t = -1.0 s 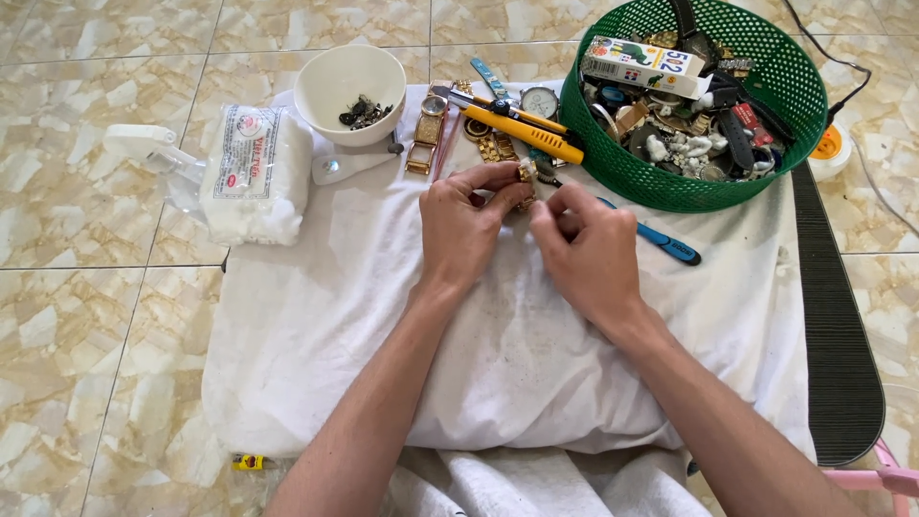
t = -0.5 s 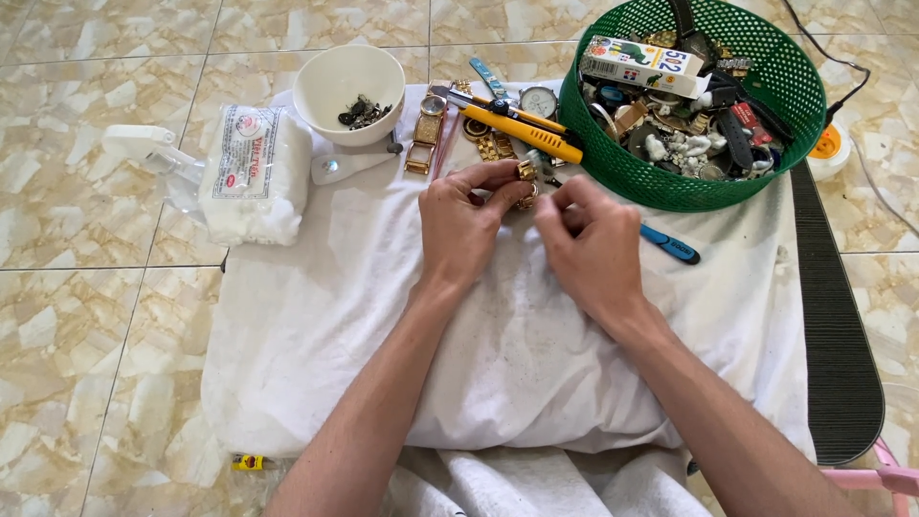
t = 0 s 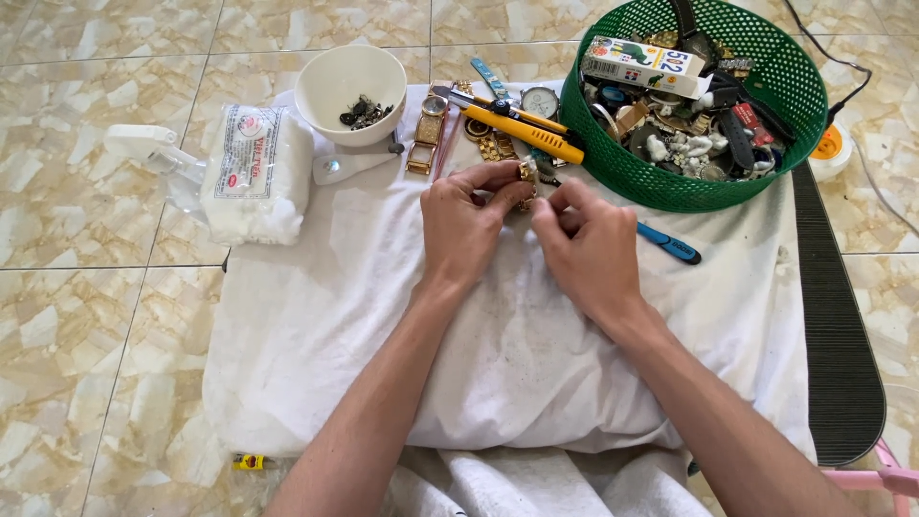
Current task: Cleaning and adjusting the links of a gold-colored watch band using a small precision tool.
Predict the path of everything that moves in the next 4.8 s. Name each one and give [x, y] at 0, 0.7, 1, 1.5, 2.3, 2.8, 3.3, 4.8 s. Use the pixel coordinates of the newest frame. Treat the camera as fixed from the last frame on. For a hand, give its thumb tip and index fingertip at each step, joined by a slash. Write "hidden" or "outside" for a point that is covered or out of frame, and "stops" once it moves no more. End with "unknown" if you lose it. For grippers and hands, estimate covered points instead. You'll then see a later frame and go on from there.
metal tweezers with cotton at the tip: [537, 192] [548, 225] [545, 216] [553, 222] [537, 197] [535, 194] [547, 194] [537, 193]
left hand: [536, 188]/[522, 166] [534, 190]/[525, 166] [533, 188]/[524, 166] [533, 187]/[523, 166] [537, 187]/[523, 165] [536, 187]/[524, 165] [530, 166]/[520, 160] [528, 168]/[521, 163]
right hand: [536, 207]/[541, 215] [541, 202]/[534, 219] [542, 197]/[533, 220] [547, 191]/[537, 217] [537, 200]/[532, 219] [539, 199]/[534, 219] [549, 195]/[541, 214] [541, 199]/[536, 216]

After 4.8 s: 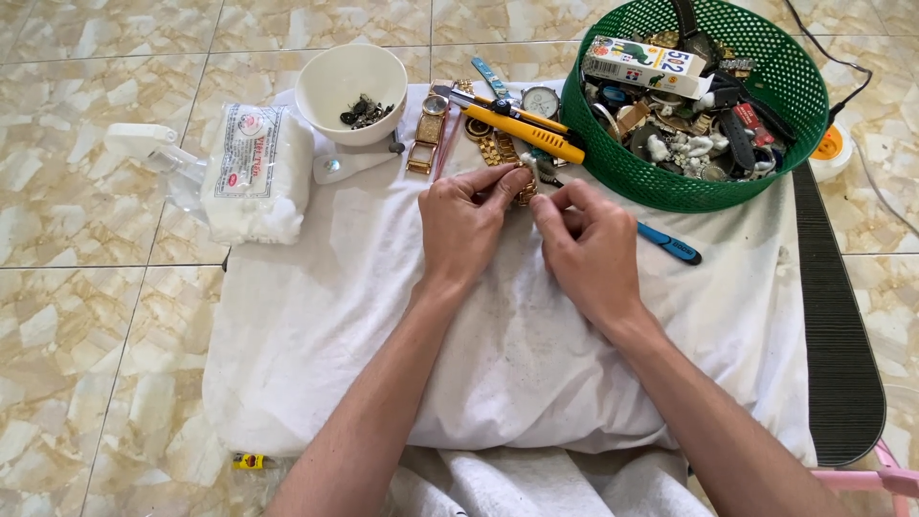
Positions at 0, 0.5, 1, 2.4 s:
left hand: [528, 168]/[522, 162] [527, 167]/[521, 162] [527, 168]/[521, 162] [543, 193]/[534, 172]

